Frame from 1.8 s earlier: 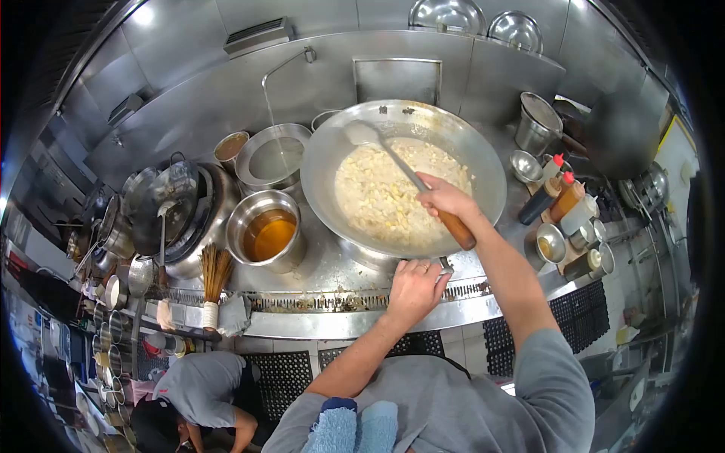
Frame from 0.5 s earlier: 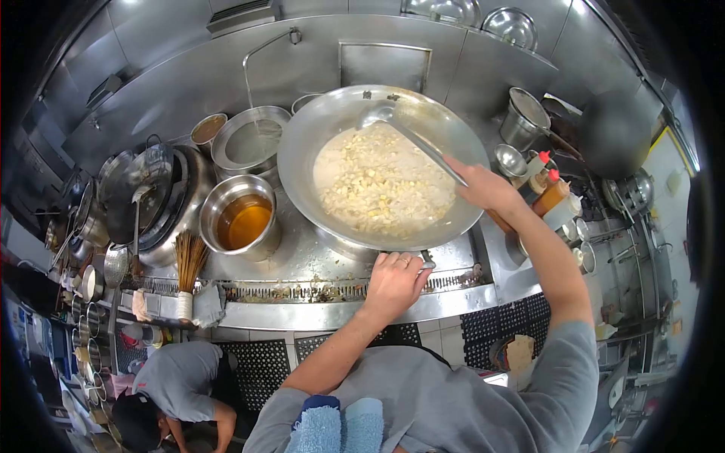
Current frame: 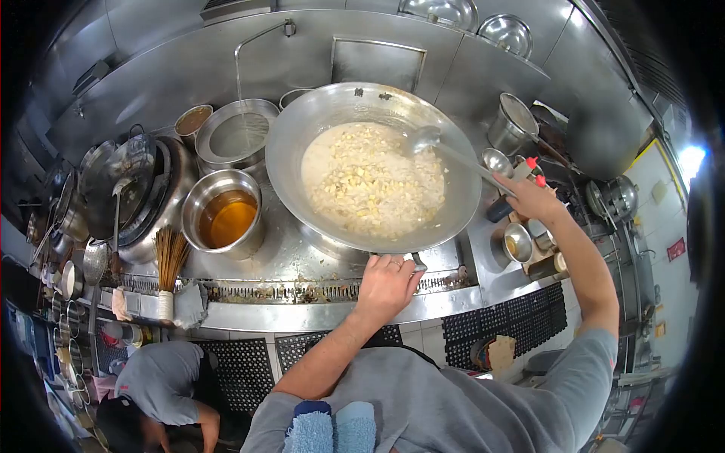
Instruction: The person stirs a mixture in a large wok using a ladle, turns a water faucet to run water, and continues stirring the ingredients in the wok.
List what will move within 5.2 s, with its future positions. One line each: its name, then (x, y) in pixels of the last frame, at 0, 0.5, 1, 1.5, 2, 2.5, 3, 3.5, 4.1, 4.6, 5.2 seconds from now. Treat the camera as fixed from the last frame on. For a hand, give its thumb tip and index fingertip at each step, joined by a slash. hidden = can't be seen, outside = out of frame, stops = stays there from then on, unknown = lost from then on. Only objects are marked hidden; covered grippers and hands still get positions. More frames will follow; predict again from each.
long metal ladle with wooden handle: (471, 166) (471, 207) (471, 218) (489, 216) (500, 224) (481, 224) (518, 237) (526, 245) (520, 248) (504, 258) (487, 253)
large steel wok: (373, 168) (375, 166) (387, 169) (395, 177) (397, 173) (398, 174) (390, 175) (384, 177) (386, 177) (390, 177) (392, 175)
right hand: (511, 201)/(498, 174) (495, 250)/(493, 222) (486, 263)/(488, 237) (510, 266)/(506, 233) (513, 266)/(510, 239) (490, 261)/(491, 239) (554, 297)/(543, 256) (574, 314)/(561, 267) (569, 317)/(555, 269) (568, 320)/(548, 277) (549, 310)/(528, 274)

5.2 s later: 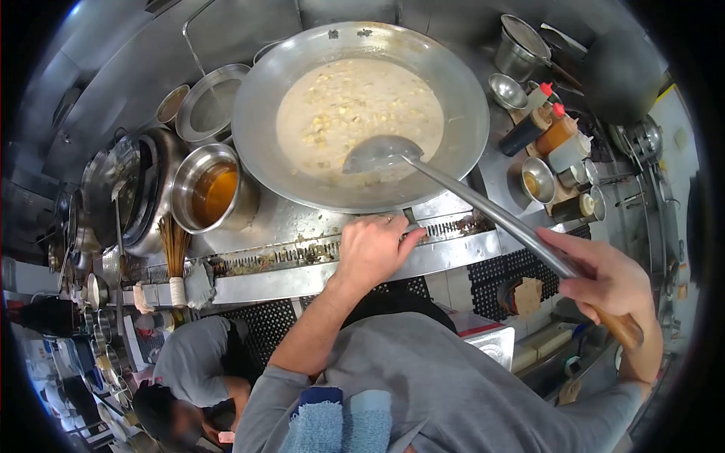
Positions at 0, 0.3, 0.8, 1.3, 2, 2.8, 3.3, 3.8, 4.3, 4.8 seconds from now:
long metal ladle with wooden handle: (487, 207) (464, 219) (434, 214) (399, 204) (434, 186) (428, 152) (435, 137) (440, 154) (443, 164) (443, 164)
right hand: (567, 293)/(543, 237) (541, 289)/(513, 239) (496, 268)/(467, 229) (451, 250)/(425, 218) (488, 250)/(469, 210) (467, 217)/(453, 175) (462, 197)/(454, 156) (458, 206)/(452, 165) (559, 233)/(570, 184) (447, 341)/(450, 329)

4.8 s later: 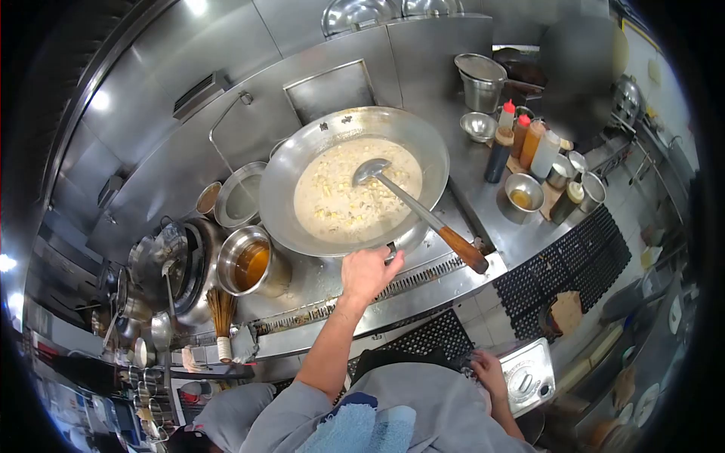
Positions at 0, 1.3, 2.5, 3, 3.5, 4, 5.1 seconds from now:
metal swivel faucet: (224, 114) (227, 112) (241, 102) (241, 113) (222, 115) (222, 113) (213, 117)
left hand: (402, 254)/(385, 263) (217, 124)/(218, 129) (250, 111)/(251, 103) (240, 127)/(245, 114) (208, 145)/(211, 136) (204, 143)/(205, 137) (357, 265)/(362, 252)
right hand: (472, 362)/(474, 351) (428, 443)/(438, 439) (434, 435)/(444, 431) (435, 427)/(444, 424) (439, 414)/(449, 409) (424, 438)/(436, 434) (444, 430)/(450, 428)

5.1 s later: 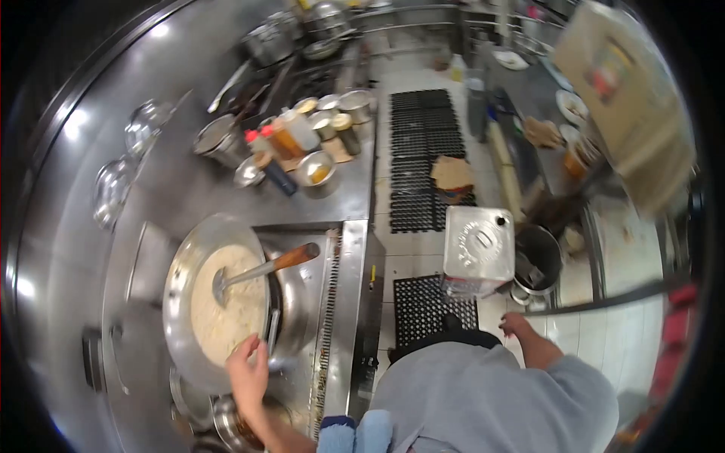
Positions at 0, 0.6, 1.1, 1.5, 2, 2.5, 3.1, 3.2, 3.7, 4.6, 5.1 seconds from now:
long metal ladle with wooden handle: (263, 270) (263, 270) (263, 270) (251, 271) (234, 232) (241, 277) (279, 238) (286, 239) (259, 234) (262, 233) (222, 271)
left hand: (262, 348)/(256, 338) (283, 315)/(277, 328) (283, 313)/(280, 326) (283, 326)/(279, 326) (283, 318)/(278, 327) stops
right hand: (497, 329)/(499, 322) (490, 310)/(489, 307) (438, 303)/(436, 296) (265, 273)/(241, 268) (236, 257)/(226, 247) (240, 289)/(228, 286) (300, 243)/(253, 239) (309, 243)/(264, 237) (263, 249)/(245, 239) (255, 257)/(245, 243) (219, 290)/(213, 279)

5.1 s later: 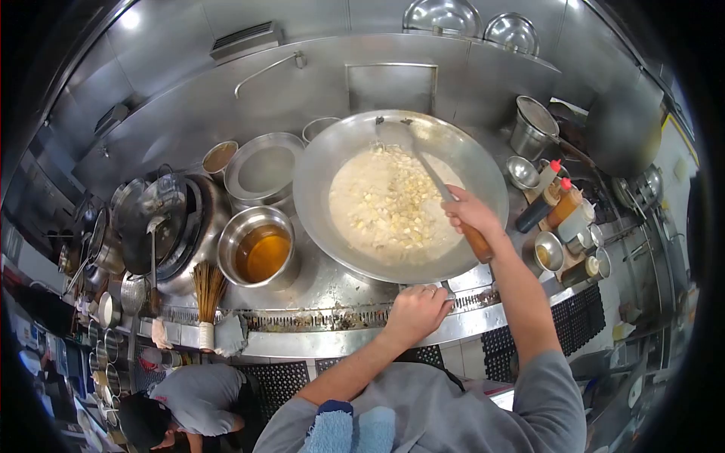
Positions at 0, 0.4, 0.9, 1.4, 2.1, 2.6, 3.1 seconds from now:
long metal ladle with wooden handle: (435, 181) (442, 200) (407, 194) (421, 178) (432, 190) (421, 188) (439, 188)
right hand: (444, 208)/(444, 189) (466, 242)/(462, 210) (428, 227)/(419, 201) (432, 211)/(430, 184) (445, 217)/(443, 191) (439, 215)/(435, 188) (452, 216)/(448, 188)

